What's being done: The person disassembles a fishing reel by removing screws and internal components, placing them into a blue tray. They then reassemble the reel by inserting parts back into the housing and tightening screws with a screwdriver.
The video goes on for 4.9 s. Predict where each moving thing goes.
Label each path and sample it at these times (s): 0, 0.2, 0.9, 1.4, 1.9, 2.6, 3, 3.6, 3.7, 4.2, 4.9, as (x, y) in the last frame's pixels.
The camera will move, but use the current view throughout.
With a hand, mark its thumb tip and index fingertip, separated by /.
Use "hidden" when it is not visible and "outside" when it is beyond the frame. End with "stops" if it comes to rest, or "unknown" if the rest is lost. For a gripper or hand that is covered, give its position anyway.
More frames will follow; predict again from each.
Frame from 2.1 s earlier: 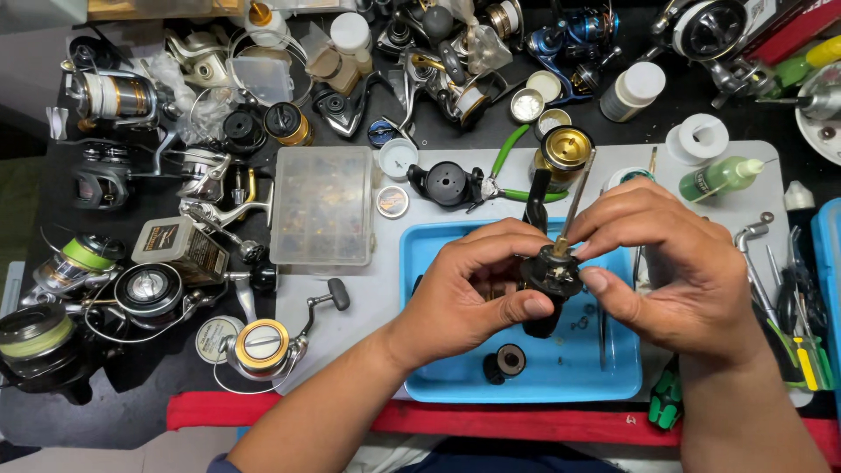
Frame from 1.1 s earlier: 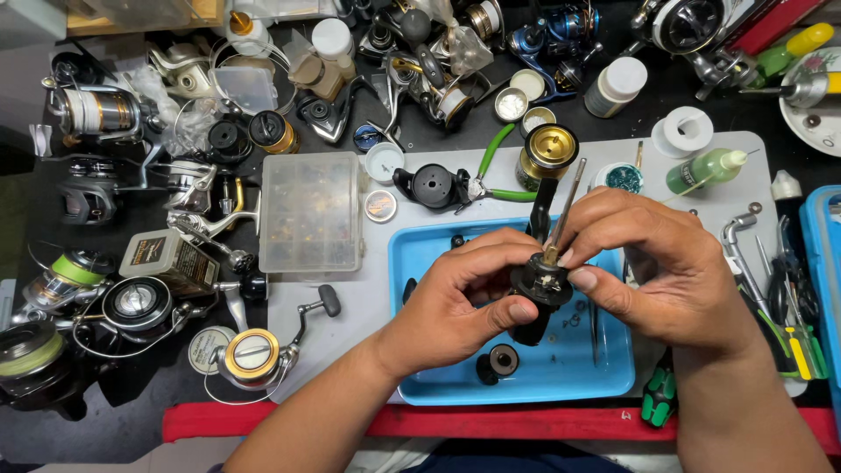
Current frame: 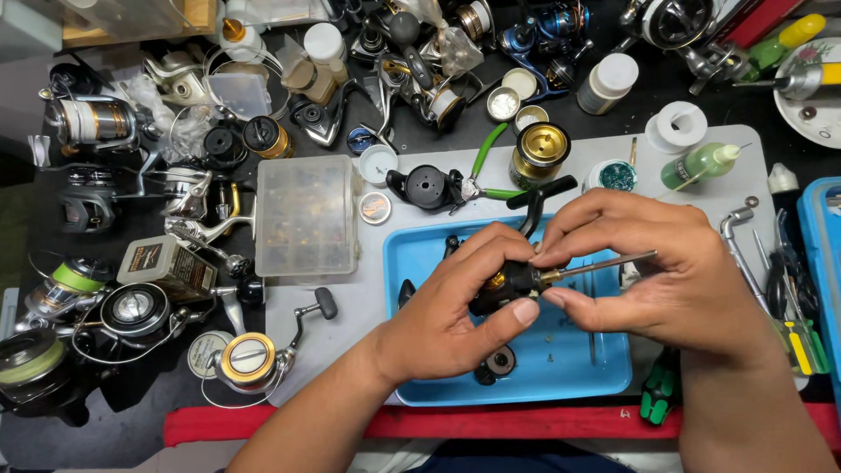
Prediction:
black fishing reel body with shaft: (506, 285) (505, 284) (505, 282) (503, 283) (504, 282) (504, 281) (502, 301) (488, 300) (486, 299) (479, 294) (476, 293)
small black bearing ring: (536, 279) (534, 278) (533, 278) (533, 279) (536, 275) (629, 273) (635, 244) (562, 281) (561, 282) (557, 291) (545, 299)
left hand: (531, 305)/(546, 264) (536, 295)/(544, 267) (534, 296)/(532, 272) (533, 298)/(525, 271) (535, 294)/(532, 266) (529, 296)/(528, 270) (513, 319)/(532, 290) (519, 340)/(515, 295) (525, 338)/(513, 292) (528, 323)/(510, 292) (526, 321)/(506, 293)
right hand: (542, 298)/(544, 260) (538, 290)/(542, 265) (541, 293)/(549, 277) (541, 288)/(555, 276) (538, 296)/(549, 274) (607, 278)/(621, 249) (652, 258)/(637, 227) (584, 290)/(567, 264) (582, 291)/(565, 266) (575, 303)/(565, 273) (557, 311)/(566, 290)

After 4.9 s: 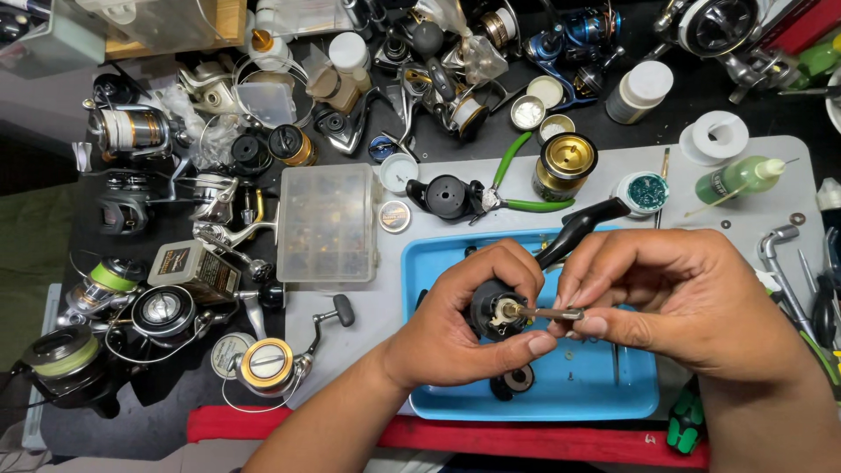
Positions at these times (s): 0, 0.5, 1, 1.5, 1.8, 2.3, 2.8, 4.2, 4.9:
black fishing reel body with shaft: (497, 309) (493, 300) (490, 320) (492, 308) (496, 310) (494, 297) (508, 294) (514, 266) (498, 267)
small black bearing ring: (569, 317) (554, 313) (558, 324) (611, 303) (643, 248) (625, 263) (639, 250) (620, 267) (639, 216)
left hand: (548, 340)/(528, 311) (543, 317)/(534, 294) (545, 339)/(535, 316) (534, 331)/(512, 292) (534, 334)/(527, 303) (526, 315)/(519, 290) (548, 319)/(553, 277) (550, 284)/(543, 243) (548, 299)/(531, 241)
right hand: (581, 330)/(591, 308) (566, 330)/(561, 300) (574, 332)/(561, 318) (623, 318)/(623, 288) (649, 259)/(673, 231) (625, 267)/(645, 247) (643, 252)/(660, 241) (629, 265)/(618, 249) (657, 210)/(639, 192)

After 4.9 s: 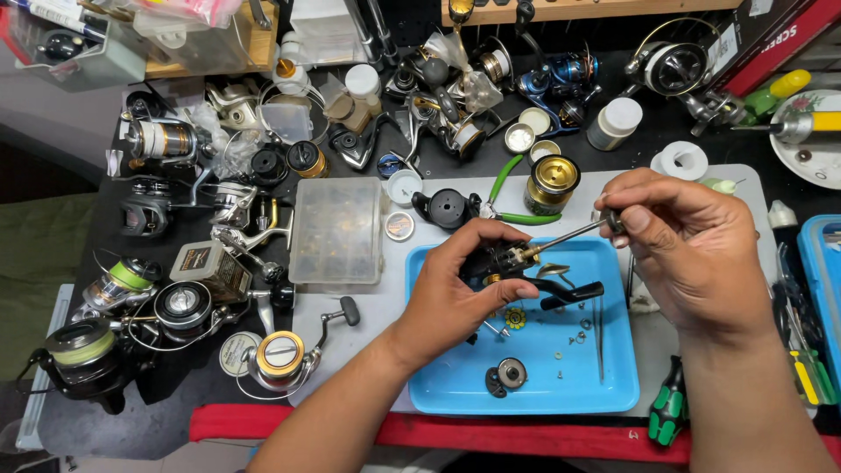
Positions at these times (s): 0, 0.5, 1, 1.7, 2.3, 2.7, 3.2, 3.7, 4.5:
black fishing reel body with shaft: (494, 263) (497, 270) (506, 279) (521, 284) (527, 295) (518, 279) stops
small black bearing ring: (612, 221) (543, 258) (544, 274) (577, 308) (609, 353) (558, 286) (546, 283) (554, 275) (555, 272)
left hand: (537, 289)/(522, 241) (542, 307)/(524, 247) (547, 321)/(528, 258) (548, 317)/(531, 273) (549, 323)/(532, 287) (543, 302)/(532, 263) (548, 308)/(521, 260) (553, 306)/(524, 260) (547, 294)/(535, 266)
right hand: (627, 214)/(612, 201) (557, 271)/(546, 243) (557, 292)/(548, 256) (575, 326)/(596, 304) (610, 373)/(632, 356) (562, 309)/(573, 278) (561, 306)/(560, 283) (562, 294)/(567, 280) (555, 288)/(574, 270)

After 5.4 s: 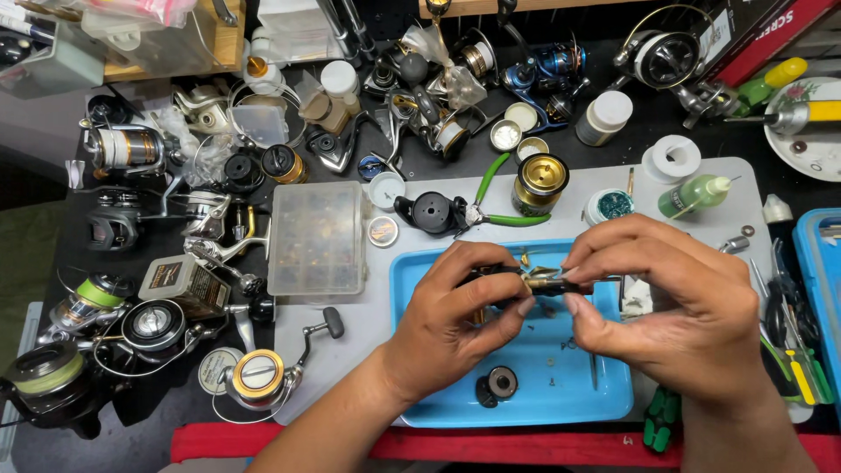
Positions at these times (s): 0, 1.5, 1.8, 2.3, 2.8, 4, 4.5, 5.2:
black fishing reel body with shaft: (499, 284) (516, 314) (518, 317) (518, 315) (522, 314) (515, 306) stops
left hand: (528, 301)/(524, 289) (546, 364)/(512, 295) (551, 369)/(522, 299) (550, 363)/(530, 295) (548, 359)/(523, 293) (490, 305)/(506, 287) (483, 309)/(485, 296) (480, 302)/(482, 297)
right hand: (559, 287)/(576, 276) (555, 351)/(558, 327) (549, 352)/(565, 342) (552, 352)/(550, 325) (553, 346)/(571, 332) (522, 343)/(536, 292) stops

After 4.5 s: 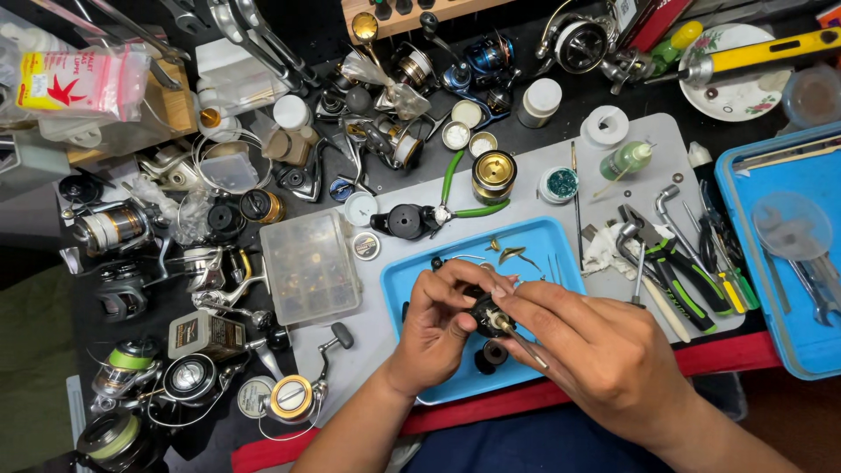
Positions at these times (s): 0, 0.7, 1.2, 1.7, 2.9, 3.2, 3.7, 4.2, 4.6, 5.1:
black fishing reel body with shaft: (489, 314) (489, 314) (489, 312) (489, 310) (492, 321) (509, 353) (546, 350) (532, 364) (498, 375) (480, 381)
left hand: (466, 320)/(466, 307) (463, 313)/(464, 305) (473, 335)/(480, 296) (477, 331)/(480, 300) (510, 347)/(507, 300) (535, 372)/(525, 324) (569, 372)/(559, 319) (547, 389)/(540, 334) (512, 381)/(518, 355) (491, 385)/(503, 356)
right hand: (503, 337)/(501, 297) (502, 339)/(506, 297) (504, 333)/(504, 293) (502, 328)/(503, 288) (578, 353)/(584, 300) (564, 364)/(551, 341) (580, 366)/(582, 344) (582, 372)/(570, 354) (561, 388)/(540, 367) (551, 381)/(542, 377)

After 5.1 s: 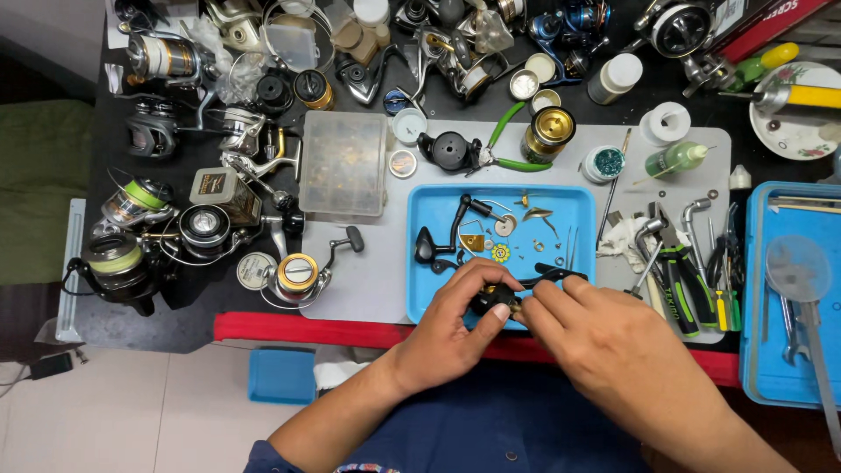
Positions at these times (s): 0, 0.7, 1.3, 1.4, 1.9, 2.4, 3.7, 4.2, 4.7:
black fishing reel body with shaft: (493, 301) (465, 287) (473, 289) (467, 284) (443, 275) (439, 265) (423, 245) (443, 253) (459, 263)
small black bearing ring: (543, 268) (543, 268) (552, 292) stops
round black clutch housing with metal face: (496, 297) (496, 297) (496, 297) (496, 297) (496, 297) (496, 297) (497, 279) stops
left hand: (505, 304)/(518, 288) (452, 287)/(478, 277) (459, 298)/(479, 276) (454, 295)/(471, 269) (429, 283)/(442, 259) (444, 286)/(443, 249) (434, 259)/(427, 224) (465, 270)/(444, 238) (477, 275)/(465, 250)
right hand: (550, 326)/(544, 321) (563, 318)/(573, 302) (545, 308)/(555, 291) (549, 310)/(559, 292) (583, 267)/(584, 258) (513, 270)/(518, 257) (497, 294)/(498, 279) (617, 252)/(616, 242) (589, 258)/(592, 251)

